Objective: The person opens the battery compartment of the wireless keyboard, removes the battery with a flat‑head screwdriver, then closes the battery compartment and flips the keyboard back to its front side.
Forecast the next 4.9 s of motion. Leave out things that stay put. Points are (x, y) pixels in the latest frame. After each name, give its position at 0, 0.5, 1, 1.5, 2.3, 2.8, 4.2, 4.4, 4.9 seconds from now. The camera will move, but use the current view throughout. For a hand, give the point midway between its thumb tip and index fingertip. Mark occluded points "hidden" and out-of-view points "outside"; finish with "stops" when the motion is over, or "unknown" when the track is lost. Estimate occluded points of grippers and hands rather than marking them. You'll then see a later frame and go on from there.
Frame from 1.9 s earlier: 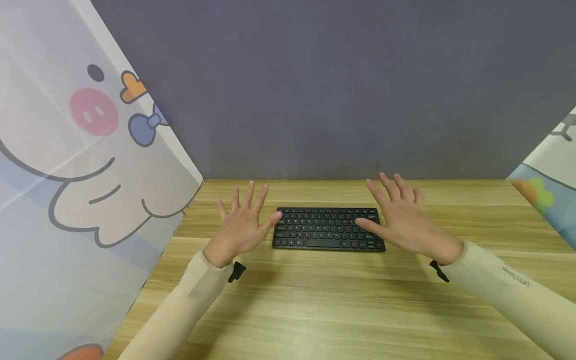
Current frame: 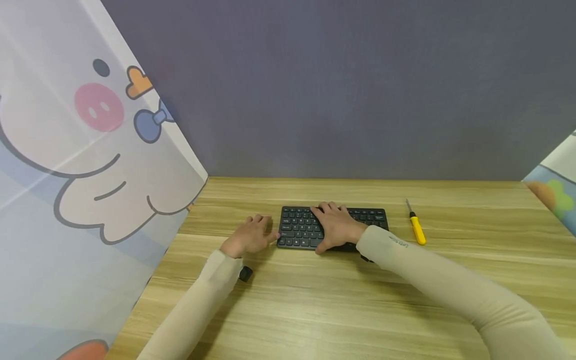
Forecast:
black wireless keyboard: (334, 229) (333, 228) (329, 218) (328, 213) (320, 199) (315, 193) (320, 187) (323, 187) (327, 187)
left hand: (273, 228) (271, 230) (271, 231) (271, 232) (271, 231) (271, 232) (303, 223) (308, 220) (315, 219)
right hand: (312, 232) (312, 230) (314, 215) (313, 208) (312, 190) (312, 184) (322, 179) (326, 178) (332, 177)

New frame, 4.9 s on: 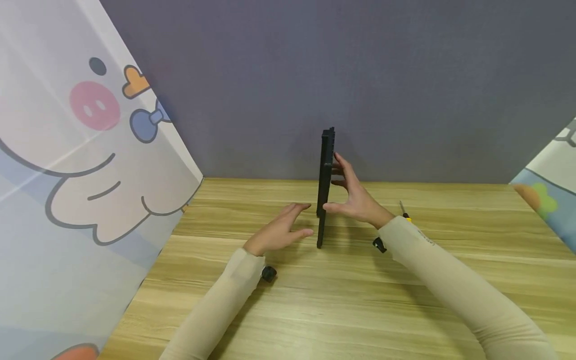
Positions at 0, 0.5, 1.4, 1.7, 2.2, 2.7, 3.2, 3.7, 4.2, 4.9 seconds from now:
black wireless keyboard: (325, 187) (331, 188) (340, 188) (345, 189) (353, 189) (361, 194) (363, 198) (360, 203) (347, 208) (337, 216)
left hand: (311, 220) (318, 218) (328, 223) (330, 224) (332, 224) (330, 223) (325, 220) (324, 220) (310, 221) (302, 221)
right hand: (329, 178) (339, 173) (357, 160) (367, 156) (380, 157) (397, 169) (404, 181) (407, 191) (397, 203) (382, 218)

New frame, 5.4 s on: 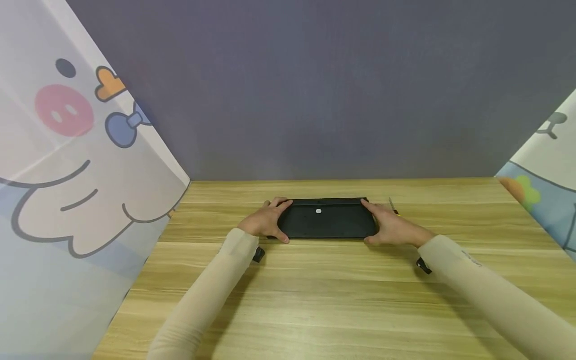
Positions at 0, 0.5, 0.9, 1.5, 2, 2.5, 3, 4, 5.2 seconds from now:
left hand: (291, 223) (291, 222) (287, 220) (278, 219) stops
right hand: (365, 222) (363, 224) (359, 208) (351, 204) stops

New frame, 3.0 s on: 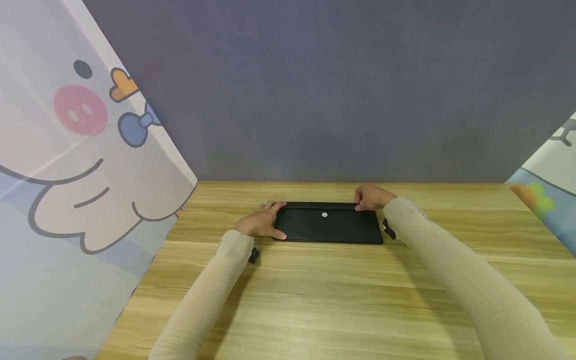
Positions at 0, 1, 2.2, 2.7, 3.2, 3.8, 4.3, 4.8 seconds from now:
right hand: (359, 208) (359, 208) (359, 207) (360, 208) (359, 205) (358, 202) (360, 200) (392, 204)

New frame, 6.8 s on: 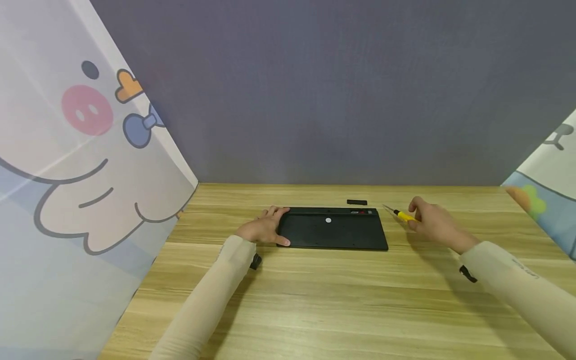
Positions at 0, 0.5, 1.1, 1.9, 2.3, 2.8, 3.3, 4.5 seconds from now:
yellow-handled screwdriver: (402, 215) (401, 198) (383, 194) (375, 196) (375, 197) (373, 195) (374, 194) (383, 193)
right hand: (415, 220) (415, 198) (392, 192) (384, 196) (380, 192) (377, 187) (381, 183) (393, 182)

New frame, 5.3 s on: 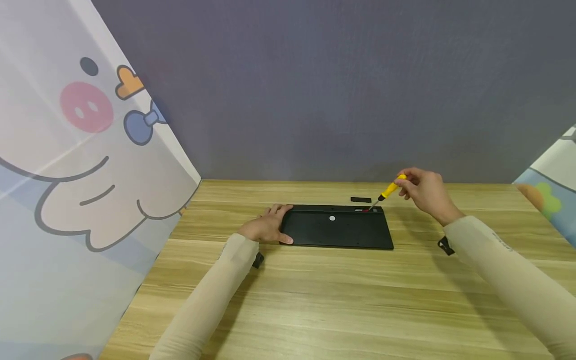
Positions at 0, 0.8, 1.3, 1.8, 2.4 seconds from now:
right hand: (402, 180) (409, 182) (412, 185) (415, 188) unknown

